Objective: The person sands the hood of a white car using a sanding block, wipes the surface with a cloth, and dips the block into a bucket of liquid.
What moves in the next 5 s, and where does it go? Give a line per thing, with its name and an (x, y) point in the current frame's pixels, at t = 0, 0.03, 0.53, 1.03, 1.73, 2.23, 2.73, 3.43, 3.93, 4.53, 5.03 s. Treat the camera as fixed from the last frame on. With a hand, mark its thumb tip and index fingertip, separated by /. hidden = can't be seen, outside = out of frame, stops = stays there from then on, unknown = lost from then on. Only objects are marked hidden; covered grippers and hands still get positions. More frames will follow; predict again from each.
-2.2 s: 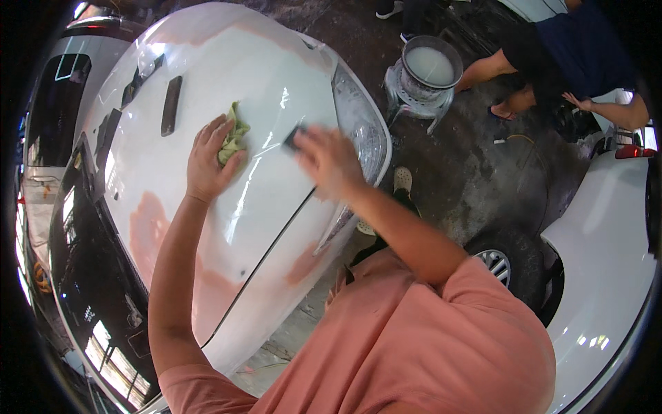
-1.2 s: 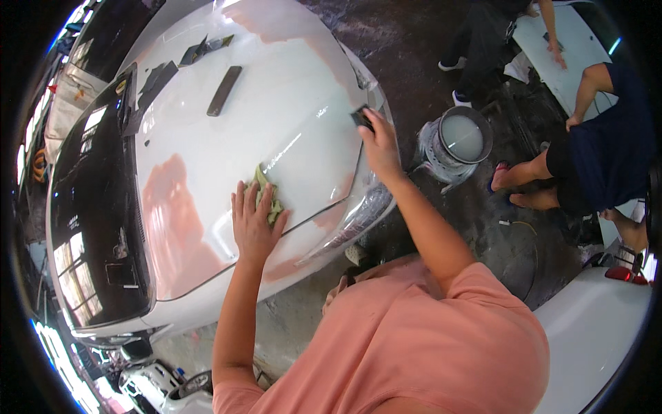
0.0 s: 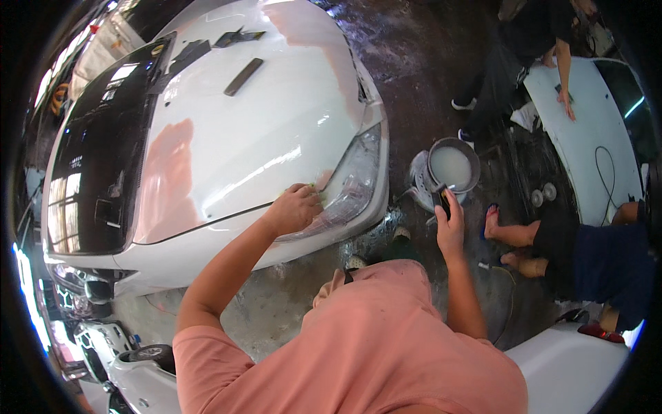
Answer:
green cloth: (318, 195) (317, 195) (215, 98) (229, 96) stops
black rectangular sanding block: (445, 203) (445, 205) (469, 240) (451, 233) (367, 178) (370, 133) (256, 103) (260, 107) stops
worn dark sandpaper sheet: (445, 201) (445, 203) (470, 234) (453, 228) (367, 174) (368, 171) (359, 228) (362, 177) (362, 159) (372, 176) (361, 185)
left hand: (312, 215)/(321, 208) (310, 217)/(319, 210) (259, 98)/(253, 80) (338, 169)/(340, 147) (366, 178)/(369, 177) (364, 183)/(363, 178) (356, 248)/(351, 242) (345, 195)/(337, 185) (330, 181)/(346, 183) (346, 183)/(348, 180) (254, 225)/(254, 212)
right hand: (439, 208)/(448, 192) (439, 210)/(448, 194) (461, 241)/(472, 227) (446, 234)/(458, 220) (376, 168)/(370, 168) (373, 139)/(372, 130) (257, 99)/(262, 85) (380, 150)/(363, 143) (376, 179)/(364, 173) (377, 190)/(360, 180) (337, 197)/(331, 201)

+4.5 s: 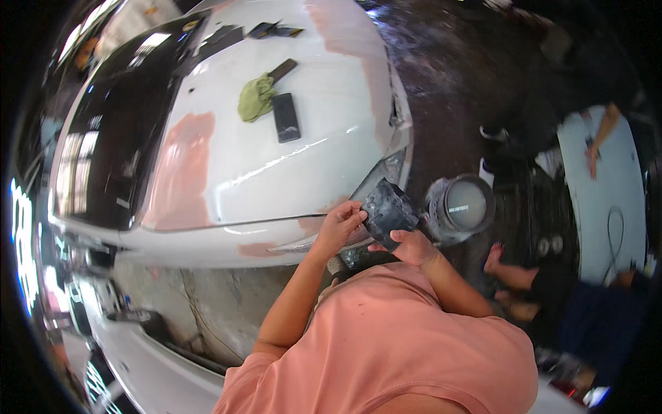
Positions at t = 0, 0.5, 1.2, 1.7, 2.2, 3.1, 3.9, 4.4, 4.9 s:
worn dark sandpaper sheet: (389, 212) (376, 213) (370, 210) (375, 205) (367, 208) (384, 193) (438, 290) (461, 286) (447, 274)
left hand: (362, 212)/(364, 208) (264, 237)/(267, 226) (247, 243)/(246, 232) (247, 247)/(245, 236) (246, 247)/(246, 236) (250, 248)/(248, 237) (359, 180)/(358, 171) (340, 195)/(340, 190) (331, 204)/(328, 199)
right hand: (391, 232)/(376, 216) (350, 221)/(344, 223) (360, 203)/(358, 194) (360, 197)/(364, 192) (354, 198)/(359, 192) (373, 179)/(372, 175) (424, 289)/(419, 280) (450, 285)/(441, 272) (436, 274)/(421, 263)

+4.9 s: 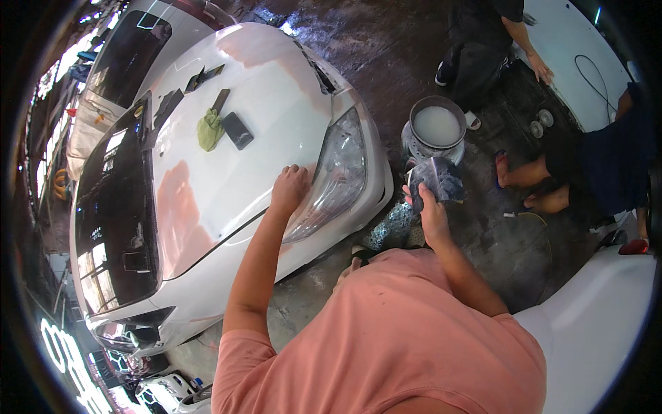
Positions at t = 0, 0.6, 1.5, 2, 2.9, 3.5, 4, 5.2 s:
worn dark sandpaper sheet: (435, 181) (341, 194) (311, 179) (323, 168) (317, 171) (334, 166) (415, 221) (488, 255)
left hand: (306, 182)/(302, 179) (287, 216)/(282, 213) (233, 262)/(230, 258) (234, 262)/(230, 257) (233, 261)/(230, 262) (235, 260)/(231, 261) (284, 199)/(283, 194) (322, 163)/(320, 140)
right hand: (423, 185)/(407, 186) (326, 198)/(322, 200) (283, 173)/(310, 174) (293, 168)/(314, 172) (286, 172)/(304, 176) (309, 163)/(327, 168) (391, 228)/(399, 220) (473, 257)/(474, 257)

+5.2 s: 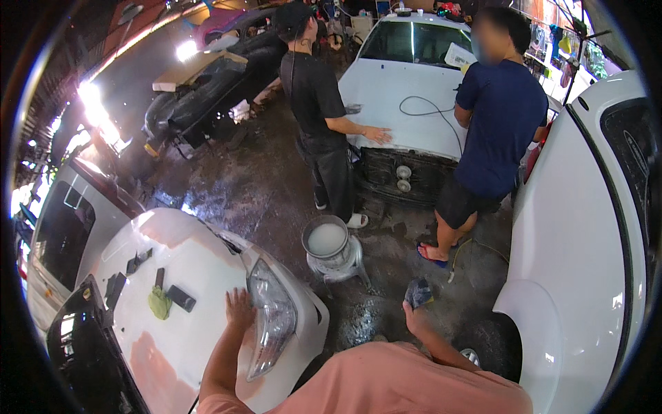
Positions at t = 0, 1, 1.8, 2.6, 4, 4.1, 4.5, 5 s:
worn dark sandpaper sheet: (418, 293) (408, 294) (395, 292) (385, 288) stops
left hand: (256, 308)/(247, 291) (257, 345)/(247, 324) (253, 322)/(253, 319) (239, 334)/(241, 330) (243, 331)/(248, 326) (241, 332)/(246, 328) (247, 335)/(244, 332) (259, 320)/(257, 316)
right hand: (405, 302)/(411, 303) (391, 306)/(396, 308) (383, 305)/(389, 308) (377, 304)/(383, 298) (380, 303)/(383, 296) stops

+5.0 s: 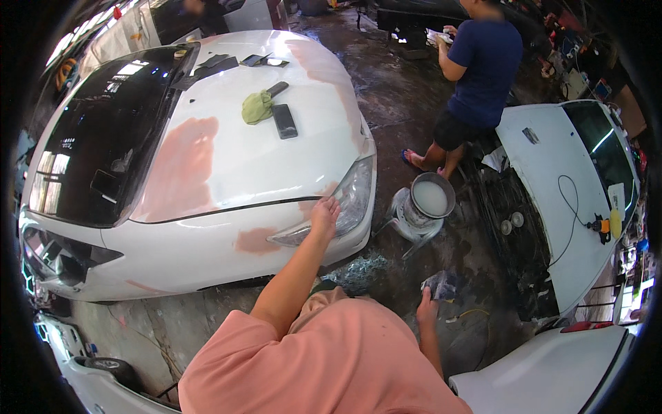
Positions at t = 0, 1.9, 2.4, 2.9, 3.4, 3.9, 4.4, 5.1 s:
worn dark sandpaper sheet: (440, 286) (335, 93) (249, 69) stops
folded yellow-backed dark sandpaper: (276, 62) (276, 62) (276, 62) (274, 69) (362, 127) (471, 198) (444, 214) hidden
left hand: (330, 201)/(329, 195) (293, 180)/(283, 171) (295, 181)/(278, 172) (293, 185)/(275, 177) (292, 180)/(276, 170) (296, 178)/(282, 170) (386, 269)/(382, 259) (418, 231)/(417, 233)
right hand: (427, 287)/(429, 287) (348, 95)/(345, 96) (265, 71)/(269, 69) (278, 71)/(285, 65) (358, 135)/(359, 127) (479, 194)/(476, 199) (444, 221)/(446, 219) (416, 234)/(417, 232)

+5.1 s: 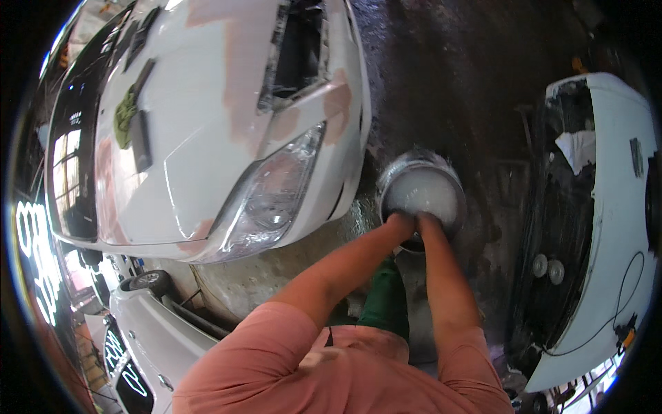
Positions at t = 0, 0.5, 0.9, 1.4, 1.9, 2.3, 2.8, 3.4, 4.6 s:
folded yellow-backed dark sandpaper: hidden hidden (445, 218) (389, 326) (335, 353) (308, 322) (189, 216) (225, 199) (203, 207)
left hand: (406, 230)/(406, 229) (402, 237)/(401, 236) (357, 228)/(365, 214) (216, 221)/(219, 191) (218, 226)/(231, 209) (218, 206)/(229, 184) (191, 193)/(203, 174) (190, 195)/(203, 179) (181, 196)/(191, 184)
right hand: (415, 219)/(419, 214) (426, 207)/(433, 204) (441, 225)/(450, 227) (393, 324)/(395, 318) (350, 352)/(353, 349) (309, 324)/(313, 311) (180, 225)/(198, 212) (204, 204)/(234, 198) (186, 221)/(214, 208)

